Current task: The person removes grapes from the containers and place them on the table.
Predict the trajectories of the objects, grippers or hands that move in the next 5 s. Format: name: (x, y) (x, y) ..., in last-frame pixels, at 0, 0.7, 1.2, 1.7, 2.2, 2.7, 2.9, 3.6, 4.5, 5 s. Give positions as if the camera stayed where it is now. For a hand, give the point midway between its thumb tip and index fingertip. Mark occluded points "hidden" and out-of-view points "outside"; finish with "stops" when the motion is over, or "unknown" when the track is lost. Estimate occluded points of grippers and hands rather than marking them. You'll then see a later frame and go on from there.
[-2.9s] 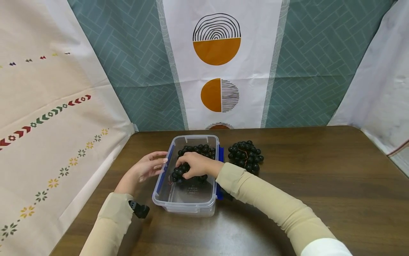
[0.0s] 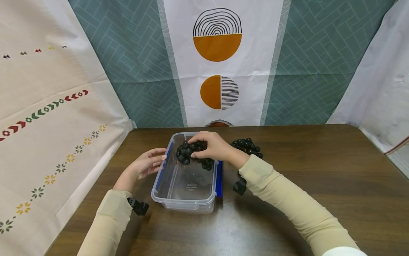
bunch of dark grapes: (196, 153) (199, 150) (201, 149) (208, 147) (215, 147) (224, 145) (229, 143) (243, 140) (259, 140) (266, 142)
right hand: (188, 150) (193, 145) (196, 143) (204, 140) (212, 140) (221, 139) (225, 138) (241, 135) (258, 134) (267, 136)

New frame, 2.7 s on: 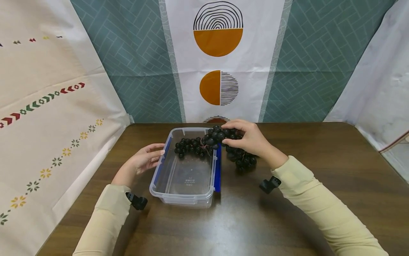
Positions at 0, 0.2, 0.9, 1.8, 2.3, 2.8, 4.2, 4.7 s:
bunch of dark grapes: (224, 141) (229, 139) (242, 136) (259, 136) (266, 138) (274, 140) (282, 146) (282, 149)
right hand: (221, 135) (225, 134) (241, 132) (257, 130) (266, 133) (275, 135) (283, 141) (282, 144)

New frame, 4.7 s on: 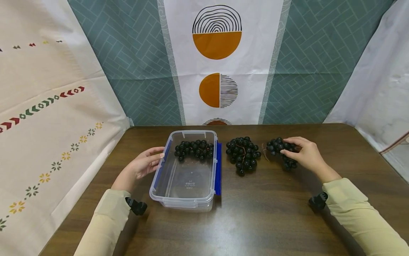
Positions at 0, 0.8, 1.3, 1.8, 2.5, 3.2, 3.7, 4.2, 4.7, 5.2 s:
right hand: (282, 146) (283, 149) (278, 147) (259, 150) (211, 145) (195, 145) (193, 144) (193, 144) (191, 145) (188, 145)

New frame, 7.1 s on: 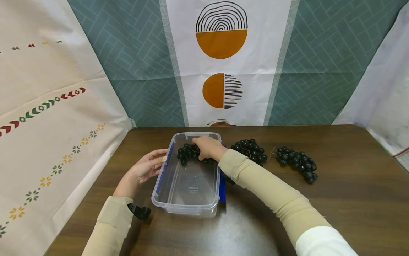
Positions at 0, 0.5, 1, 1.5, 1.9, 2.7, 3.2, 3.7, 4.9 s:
right hand: (193, 151) (193, 152) (192, 152) (191, 153) (191, 152) (189, 155) (189, 155) (188, 153) (185, 151)

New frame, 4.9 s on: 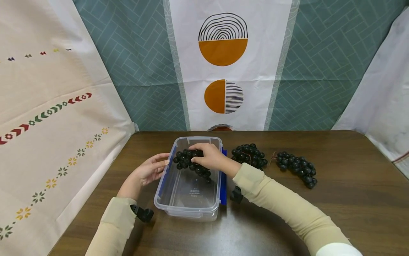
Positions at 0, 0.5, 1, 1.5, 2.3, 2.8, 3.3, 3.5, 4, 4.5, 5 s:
bunch of dark grapes: (194, 162) (194, 160) (197, 159) (201, 156) (212, 153) (221, 155) (233, 159) (237, 162) (249, 168) (258, 176) (266, 185)
right hand: (187, 154) (189, 152) (192, 149) (197, 145) (209, 141) (218, 142) (230, 147) (235, 149) (247, 157) (256, 164) (264, 173)

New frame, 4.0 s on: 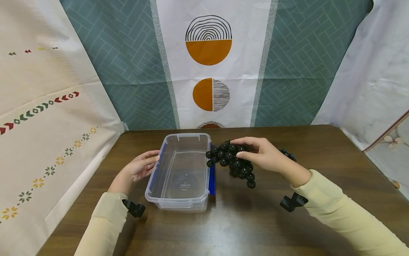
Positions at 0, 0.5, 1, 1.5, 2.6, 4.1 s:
bunch of dark grapes: (234, 159) (243, 166) (250, 174) (256, 179) (263, 187) (266, 186)
right hand: (232, 149) (241, 155) (249, 164) (254, 169) (261, 177) (265, 178)

